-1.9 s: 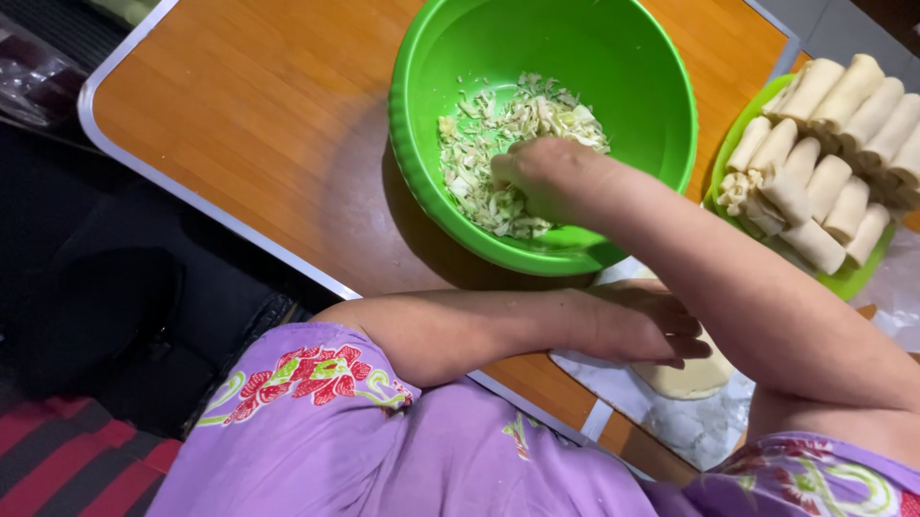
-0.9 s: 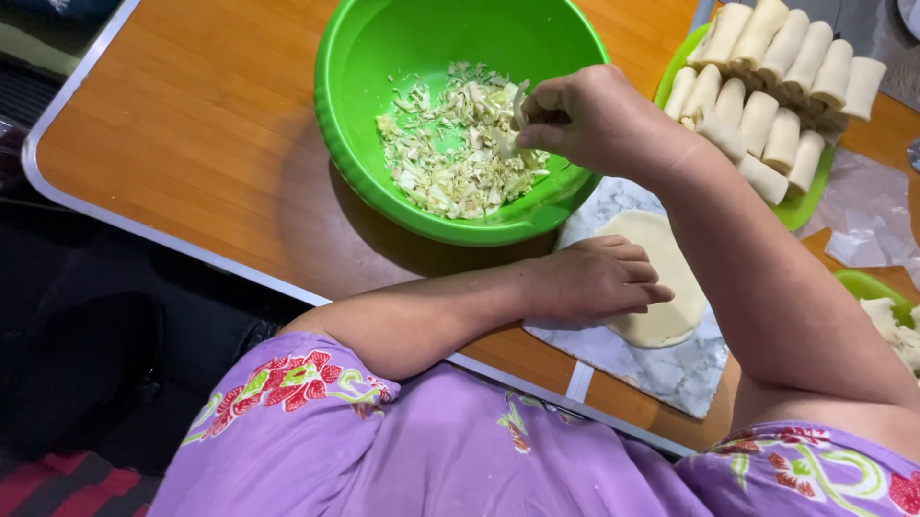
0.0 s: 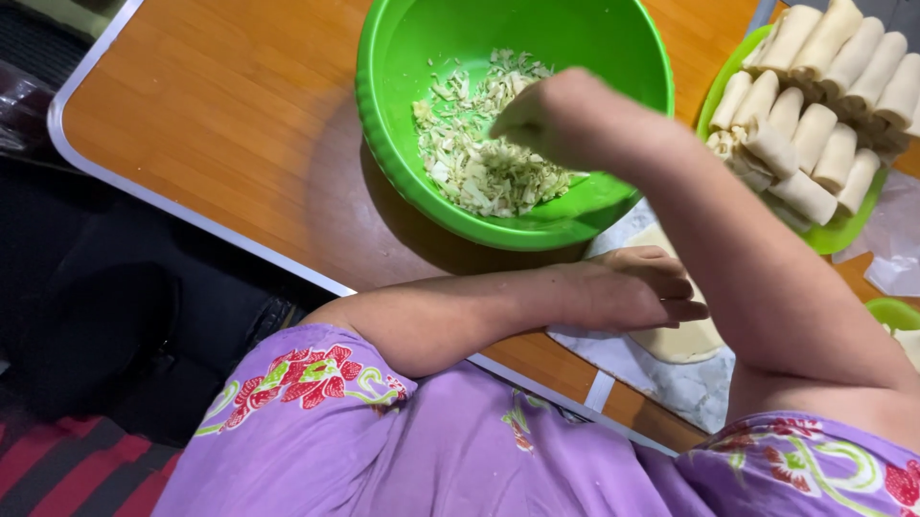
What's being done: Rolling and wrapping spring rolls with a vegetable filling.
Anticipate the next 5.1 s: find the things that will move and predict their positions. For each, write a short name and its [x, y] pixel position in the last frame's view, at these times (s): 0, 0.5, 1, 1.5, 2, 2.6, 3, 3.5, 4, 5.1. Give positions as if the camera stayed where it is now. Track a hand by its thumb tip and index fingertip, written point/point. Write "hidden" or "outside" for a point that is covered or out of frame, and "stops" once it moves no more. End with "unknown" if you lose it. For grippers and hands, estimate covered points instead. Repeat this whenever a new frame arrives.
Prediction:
pinch of shredded cabbage filling: hidden hidden hidden hidden hidden [519, 128] [546, 117] [713, 302] [666, 315] [661, 322]
left hand: [667, 330]/[708, 317] [675, 322]/[701, 310] [664, 323]/[701, 310] [667, 323]/[703, 310] [675, 320]/[705, 307] [667, 325]/[703, 311] [664, 309]/[697, 303] [645, 291]/[670, 278] [642, 330]/[660, 298] [634, 345]/[685, 305]
right hand: [514, 139]/[499, 125] [545, 188]/[509, 123] [524, 137]/[503, 101] [521, 133]/[511, 118] [506, 172]/[484, 146] [521, 140]/[512, 122] [549, 123]/[546, 109] [718, 308]/[706, 298] [661, 328]/[668, 299] [675, 334]/[686, 314]

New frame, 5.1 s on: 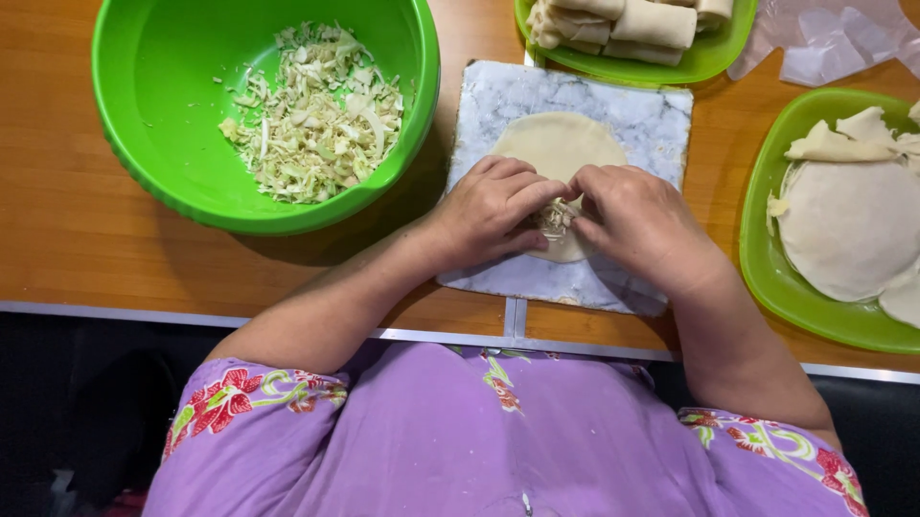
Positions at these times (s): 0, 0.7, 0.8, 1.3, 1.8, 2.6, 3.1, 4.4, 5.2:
left hand: [542, 249]/[567, 191] [550, 236]/[564, 196] [550, 234]/[561, 195] [549, 230]/[563, 198] [554, 237]/[573, 200] [538, 241]/[545, 182] [539, 232]/[542, 206] [540, 243]/[549, 198] [529, 253]/[548, 179]
right hand: [577, 222]/[582, 197] [585, 194]/[576, 172] [587, 190]/[577, 171] [591, 232]/[597, 210] [610, 156]/[616, 140] [560, 252]/[567, 171] [557, 230]/[568, 206] [586, 222]/[593, 214] [556, 251]/[557, 182]

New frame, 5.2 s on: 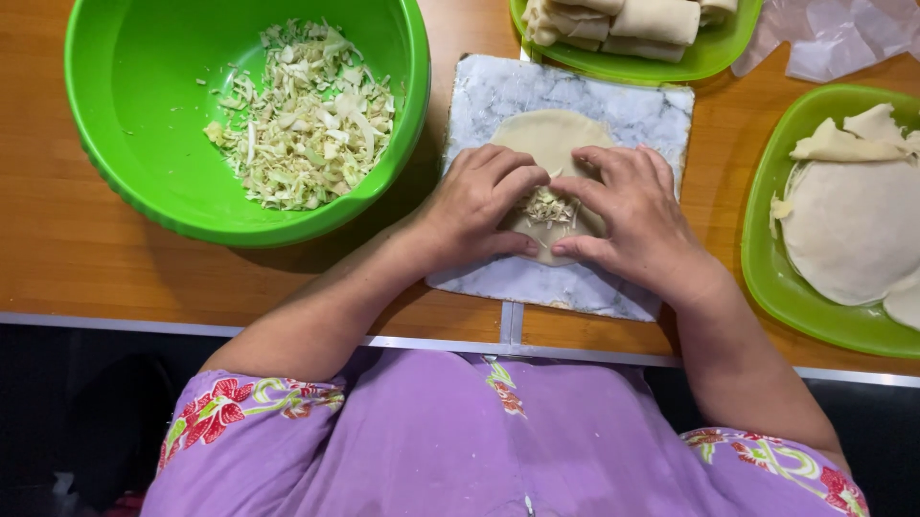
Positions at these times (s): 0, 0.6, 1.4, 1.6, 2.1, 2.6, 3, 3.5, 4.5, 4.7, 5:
left hand: [529, 253]/[545, 176] [537, 240]/[553, 193] [543, 248]/[558, 192] [548, 229]/[556, 188] [526, 235]/[545, 181] [536, 224]/[549, 185] [536, 228]/[546, 186] [527, 231]/[544, 179] [523, 221]/[539, 185] [523, 224]/[541, 189] [539, 235]/[545, 193]
right hand: [556, 251]/[556, 179] [550, 240]/[560, 162] [587, 222]/[595, 208] [576, 226]/[579, 212] [570, 227]/[568, 195] [537, 263]/[555, 190] [559, 224]/[568, 201] [583, 218]/[575, 176] [540, 273]/[543, 256] [539, 260]/[545, 252] [550, 238]/[555, 229]

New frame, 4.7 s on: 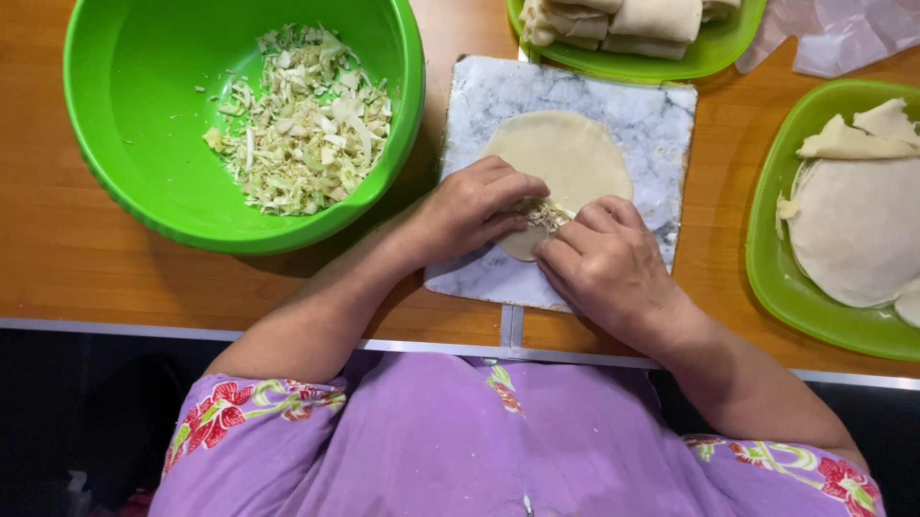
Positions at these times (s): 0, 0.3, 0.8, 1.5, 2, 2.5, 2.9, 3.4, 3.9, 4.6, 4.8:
round spring roll wrapper: [558, 181] [556, 172] [555, 171] [551, 166] [551, 174] [548, 174] stops
left hand: [524, 226]/[542, 191] [540, 237]/[546, 196] [540, 204]/[552, 174] [558, 244]/[571, 215] [557, 273]/[576, 224] [560, 276]/[582, 223] [563, 274]/[579, 222] [567, 286]/[582, 225] [563, 253]/[585, 170] [542, 218]/[570, 153] [546, 202]/[566, 151]
right hand: [540, 262]/[546, 255] [551, 241]/[556, 232] [565, 198]/[568, 190] [568, 196]/[571, 191] [584, 226]/[590, 205] [606, 237]/[609, 208] [611, 248]/[606, 218] [598, 223]/[607, 216] [584, 224]/[590, 224] [566, 239]/[560, 233] [564, 244]/[559, 236]

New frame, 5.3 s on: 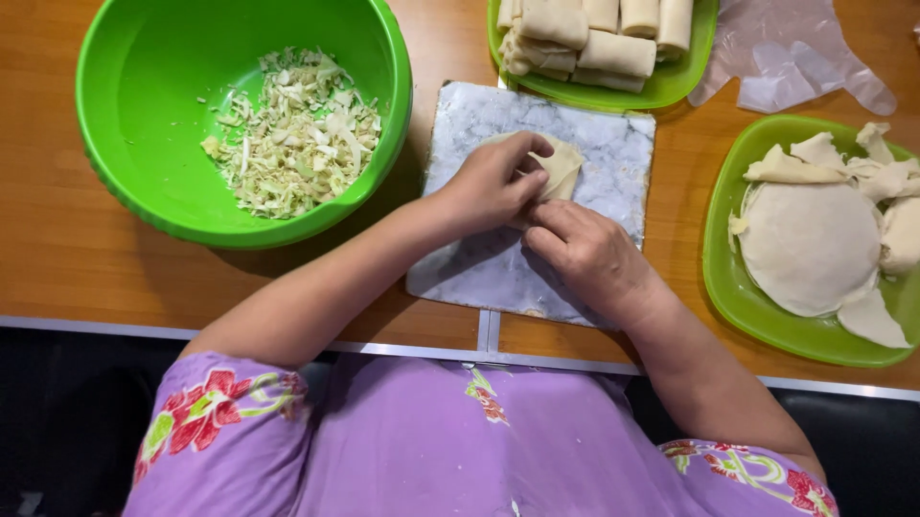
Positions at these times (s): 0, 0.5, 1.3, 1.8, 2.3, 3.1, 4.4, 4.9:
round spring roll wrapper: [549, 178] [543, 188] [530, 202] [529, 198] [521, 175] [516, 177] [483, 194] [499, 192]
left hand: [543, 175]/[546, 151] [558, 168]/[561, 132] [561, 176]/[582, 163] [564, 162]/[573, 150] [527, 250]/[538, 224] [522, 252]/[534, 234] [543, 290]/[559, 227] [539, 262]/[546, 224]
right hand: [537, 246]/[534, 238] [541, 249]/[535, 238] [531, 248]/[529, 239] [533, 248]/[531, 241] [548, 225]/[547, 191] [550, 233]/[556, 218] [477, 173]/[456, 161] [495, 172]/[490, 160]

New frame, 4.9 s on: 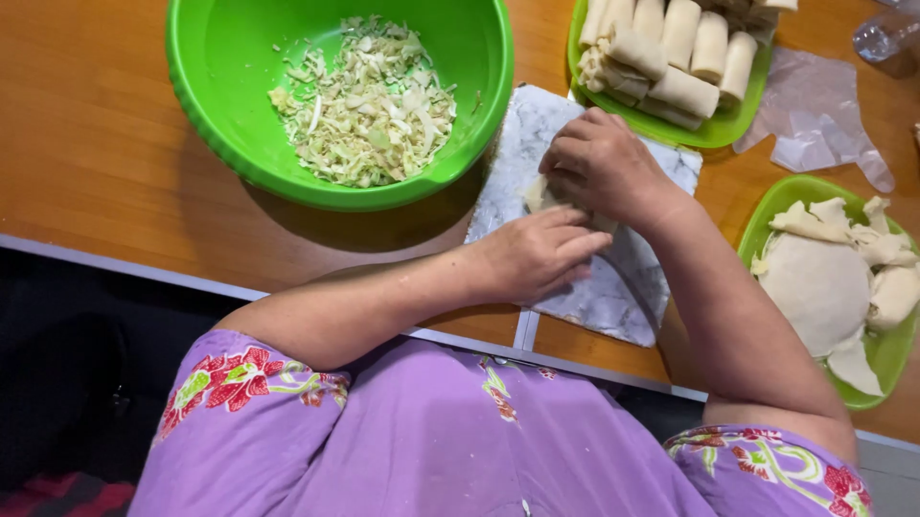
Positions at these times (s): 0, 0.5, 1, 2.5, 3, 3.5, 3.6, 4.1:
round spring roll wrapper: [558, 201] [588, 204] [597, 202] [611, 199] [589, 210] [583, 208] stops
left hand: [587, 276]/[606, 239] [562, 223]/[554, 195] [568, 232]/[570, 222] [575, 226]/[577, 208] [578, 178]/[564, 164] [591, 167]/[592, 154] [583, 166]/[591, 147] [599, 151]/[599, 136]
right hand: [552, 181]/[550, 169] [588, 185]/[592, 177] [613, 209]/[614, 200] [599, 249]/[606, 209] [589, 250]/[594, 240] [623, 182]/[638, 145] [613, 180]/[624, 136] [607, 169]/[606, 142]

